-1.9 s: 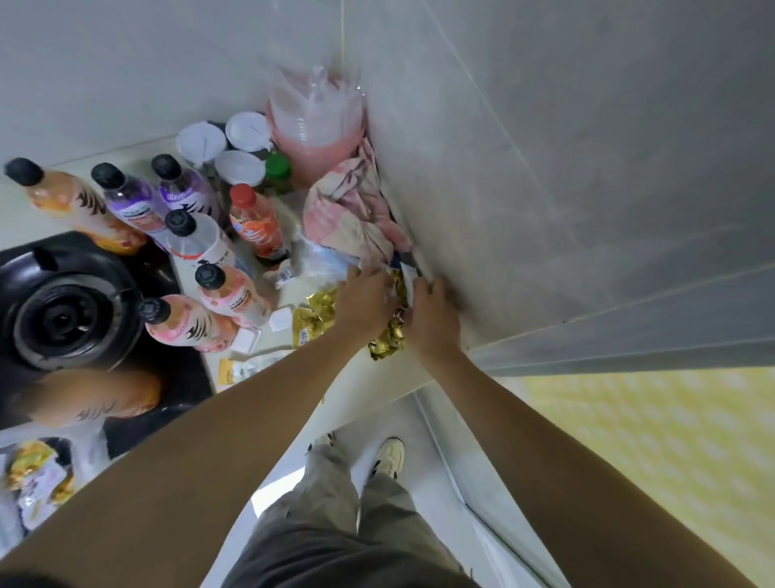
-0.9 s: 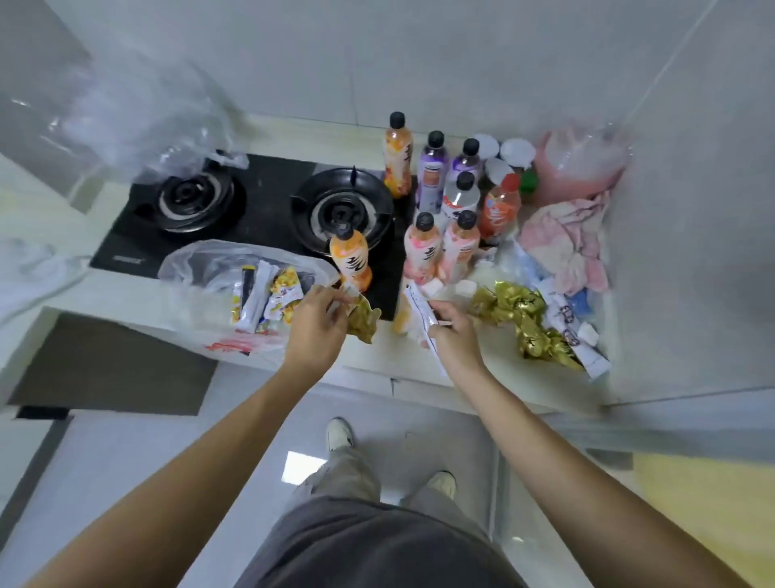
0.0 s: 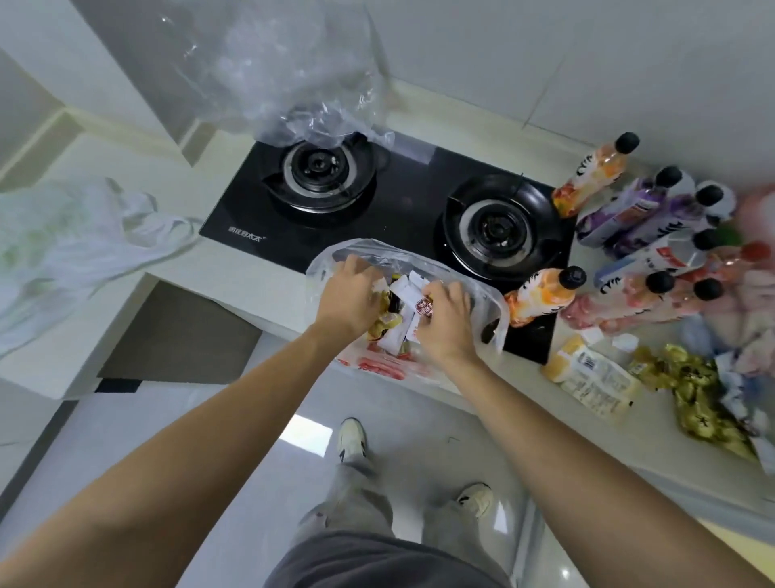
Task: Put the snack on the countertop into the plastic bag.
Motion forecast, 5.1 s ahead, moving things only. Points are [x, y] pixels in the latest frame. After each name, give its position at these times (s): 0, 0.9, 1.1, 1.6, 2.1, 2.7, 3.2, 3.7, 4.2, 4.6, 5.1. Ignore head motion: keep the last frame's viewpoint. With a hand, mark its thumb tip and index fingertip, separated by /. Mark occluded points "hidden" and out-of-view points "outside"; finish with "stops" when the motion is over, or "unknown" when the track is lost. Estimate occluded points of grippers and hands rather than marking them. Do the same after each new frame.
gold foil snack packet: [383, 318] [366, 324] stops
long white snack packet: outside outside outside [744, 426] [715, 410] [693, 370] [610, 383] [425, 344] [383, 307] [374, 296] [365, 304]
long white snack packet: [735, 388] [735, 388] [735, 388] [735, 388] [723, 383] [763, 371] [662, 372] [492, 350] [416, 304] [413, 290] [422, 264]
left hand: [375, 295]/[383, 276] [701, 414]/[698, 389] [760, 431]/[757, 402] [731, 431]/[748, 411] [702, 412]/[709, 395] [694, 376]/[679, 363] [629, 397]/[614, 410] [439, 357]/[436, 377] [378, 315]/[381, 321] [387, 303]/[377, 298] [473, 335]/[473, 320]
right hand: [430, 323]/[424, 302] [758, 448]/[760, 424] outside [769, 411]/[750, 399] [727, 402]/[744, 397] outside [680, 386]/[681, 388] [499, 365]/[503, 364] [419, 311]/[435, 324] [427, 296]/[433, 288] [511, 337]/[513, 332]

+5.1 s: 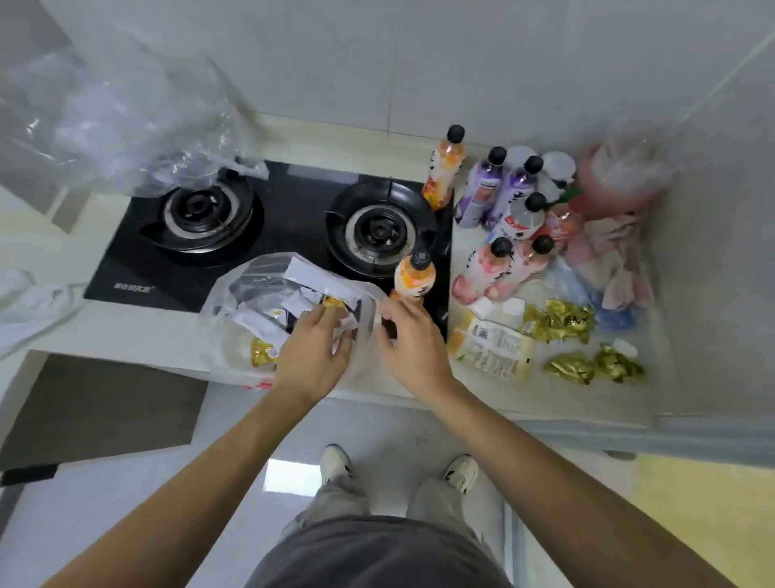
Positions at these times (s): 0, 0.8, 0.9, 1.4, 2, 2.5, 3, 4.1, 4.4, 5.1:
gold foil wrapped snack: [569, 320] [569, 320] [569, 320] [581, 321] [464, 350] [314, 323] [288, 301] [259, 305] stops
gold foil wrapped snack: [619, 363] [619, 363] [619, 363] [617, 354] [520, 341] [348, 320] [308, 305] [325, 298] stops
gold and white snack packet: [536, 320] [536, 320] [536, 320] [536, 320] [536, 320] [536, 320] [536, 320] [536, 320] [536, 320] [557, 329]
left hand: [345, 332]/[344, 319] [583, 340]/[581, 318] [583, 340]/[587, 314] [573, 333]/[584, 310] [468, 373]/[473, 333] [317, 348]/[306, 316] [278, 317]/[275, 291] [375, 332]/[378, 310] [477, 338]/[483, 315] [553, 342]/[558, 318]
right hand: [380, 325]/[383, 321] [629, 343]/[626, 340] [612, 351]/[619, 338] [613, 365]/[619, 346] [511, 351]/[519, 327] [338, 337]/[345, 309] [299, 315]/[309, 296] [390, 326]/[394, 311] [494, 336]/[499, 321] [570, 375]/[573, 355]

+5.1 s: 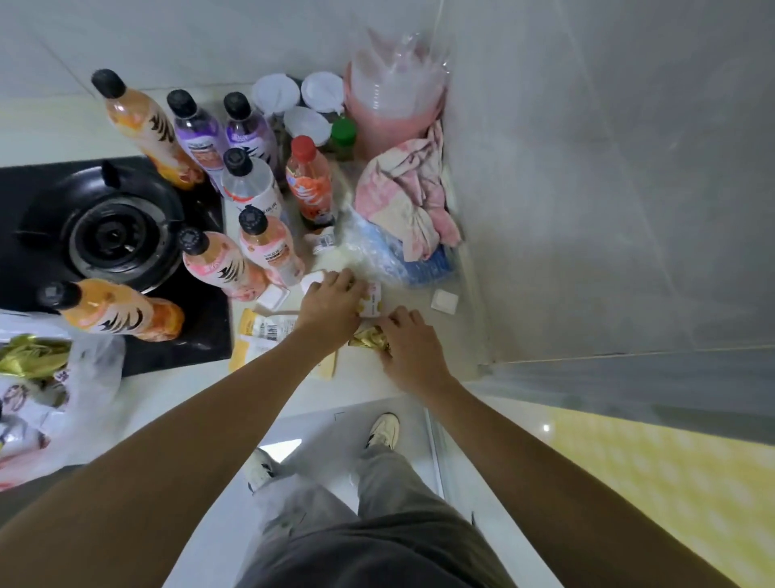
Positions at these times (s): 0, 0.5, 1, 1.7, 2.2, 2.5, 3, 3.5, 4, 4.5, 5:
gold and white snack packet: [366, 298] [339, 293] [92, 404] outside outside hidden hidden hidden hidden hidden hidden
gold foil wrapped snack: [369, 338] [374, 316] [189, 365] outside outside [14, 389] stops
small white square snack cup: [272, 297] [272, 297] [272, 297] [272, 297] [272, 297] [272, 297] [287, 300] [302, 302] [316, 305] [341, 303] [340, 306]
small white square snack cup: [311, 281] [311, 281] [311, 281] [311, 281] [311, 281] [311, 281] [311, 281] [309, 281] [354, 301] [357, 311] [364, 311]
left hand: [358, 317]/[362, 286] [337, 316]/[330, 283] [99, 430]/[63, 401] outside outside outside [222, 365]/[220, 338] [304, 321]/[289, 290] [327, 339]/[321, 312] [333, 324]/[338, 314] [330, 315]/[336, 302]
right hand: [380, 352]/[382, 327] [374, 329]/[383, 313] [180, 386]/[187, 353] outside outside [17, 406]/[20, 385] [264, 342]/[265, 325] [323, 316]/[312, 285] [373, 324]/[363, 307] [368, 324]/[365, 312] [367, 327]/[366, 307]

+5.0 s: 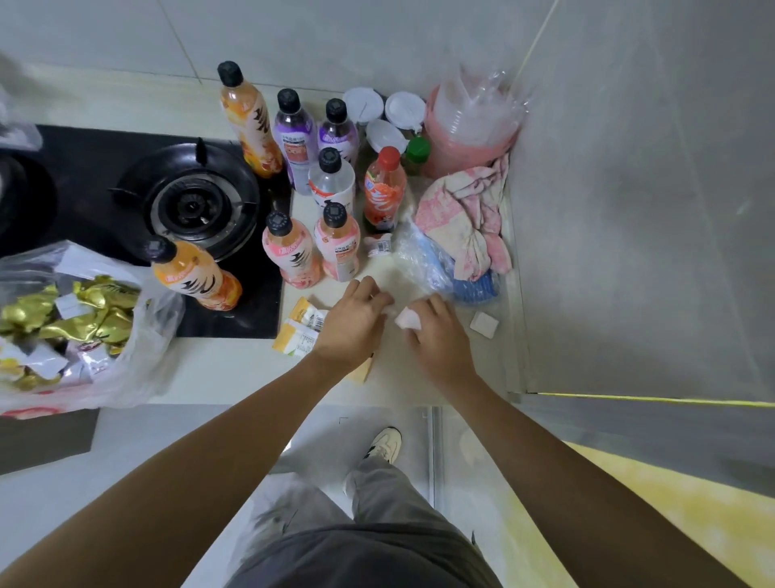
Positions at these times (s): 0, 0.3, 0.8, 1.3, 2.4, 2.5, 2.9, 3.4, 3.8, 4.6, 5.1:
small white square snack cup: [387, 309] hidden hidden hidden [23, 337] stops
small white square snack cup: [408, 319] [351, 323] [93, 338] [41, 295] [59, 300] stops
yellow and white snack pouch: [315, 336] [315, 336] [315, 336] [315, 336] [315, 336] [322, 339] [328, 328] [337, 325] [336, 326] [333, 340] [337, 340]
small round jelly cup with brown lid: [379, 244] [379, 244] [379, 244] [379, 244] [379, 244] [379, 244] [379, 244] [379, 244] [374, 259] [418, 323] [456, 335]
left hand: [379, 316]/[386, 305] [294, 348]/[301, 333] [39, 373]/[43, 356] outside/[6, 310] [286, 371]/[280, 349] [307, 370]/[296, 349] [322, 346]/[295, 327] [312, 330]/[288, 322] [304, 338]/[303, 321] [319, 329]/[302, 319] [322, 329]/[310, 318]
right hand: [410, 334]/[413, 314] [349, 342]/[349, 320] [77, 358]/[73, 335] [24, 306]/[21, 286] [331, 353]/[335, 328] [344, 349]/[348, 320] [351, 334]/[349, 304] [391, 272]/[389, 239] [381, 279]/[386, 259] [420, 340]/[419, 314] [449, 347]/[465, 324]

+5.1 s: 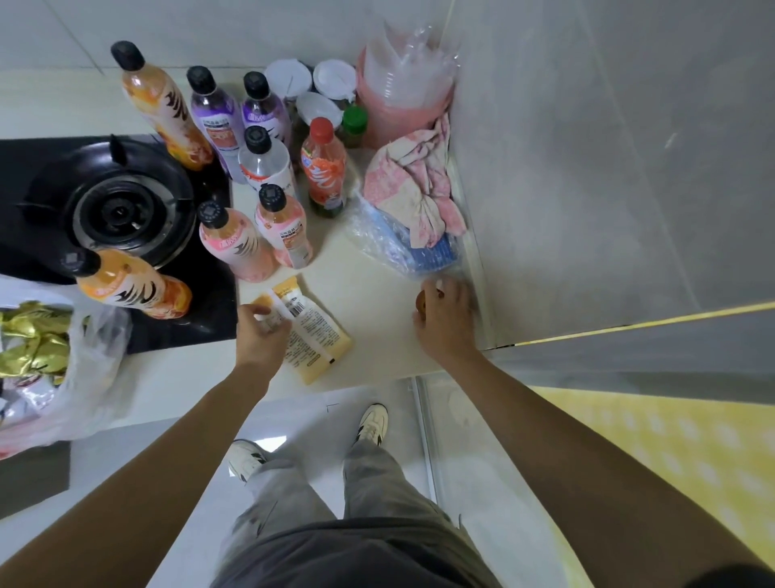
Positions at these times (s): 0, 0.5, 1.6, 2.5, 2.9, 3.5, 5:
translucent plastic bag with red print: [51, 366] [51, 366] [51, 366] [51, 366] [51, 366] [51, 366] outside
yellow and white snack pouch: [303, 329] [299, 331] [249, 361] outside outside outside outside
small round jelly cup with brown lid: [421, 303] [390, 320] [329, 314] outside outside outside outside
small white square snack cup: [446, 287] [408, 291] hidden hidden hidden hidden outside
left hand: [284, 320]/[269, 311] [286, 329]/[267, 319] [236, 358]/[238, 340] outside outside outside outside
right hand: [416, 317]/[429, 292] [384, 336]/[392, 313] [319, 333]/[330, 313] outside outside outside outside

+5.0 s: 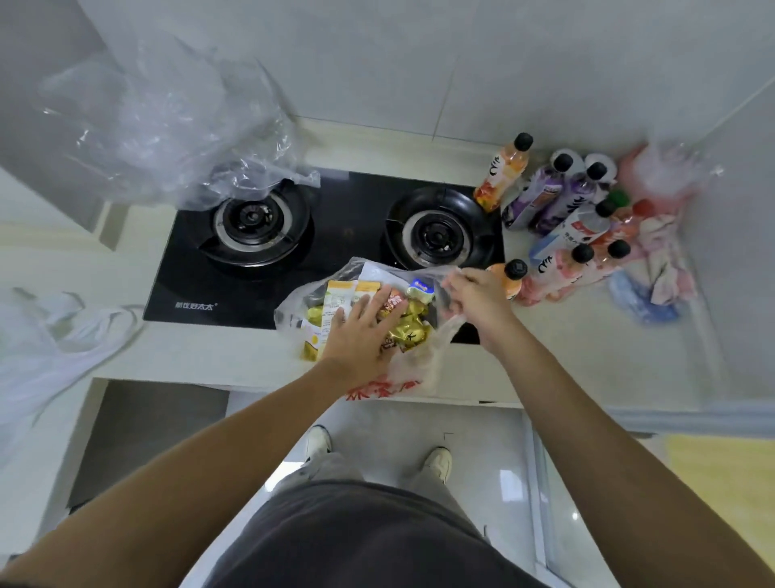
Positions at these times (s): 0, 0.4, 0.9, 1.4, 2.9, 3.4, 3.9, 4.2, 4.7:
translucent plastic bag with red print: [369, 330] [372, 328] [358, 332] [368, 326] [375, 334] [386, 316] [404, 282] [416, 246] [405, 118]
yellow and white snack pouch: [345, 309] [345, 309] [345, 309] [345, 309] [375, 315] hidden hidden hidden hidden
left hand: [394, 345]/[403, 300] [390, 336]/[398, 301] [319, 330]/[298, 310] [313, 342]/[300, 336] [329, 220]/[332, 255] [330, 49]/[332, 92] [356, 39]/[361, 74] outside/[393, 8] outside
right hand: [451, 283]/[445, 291] [447, 273]/[447, 290] [385, 292]/[390, 259] [360, 321]/[356, 289] [427, 225]/[426, 249] [531, 102]/[509, 129] [502, 68]/[496, 90] [500, 3]/[476, 15] outside

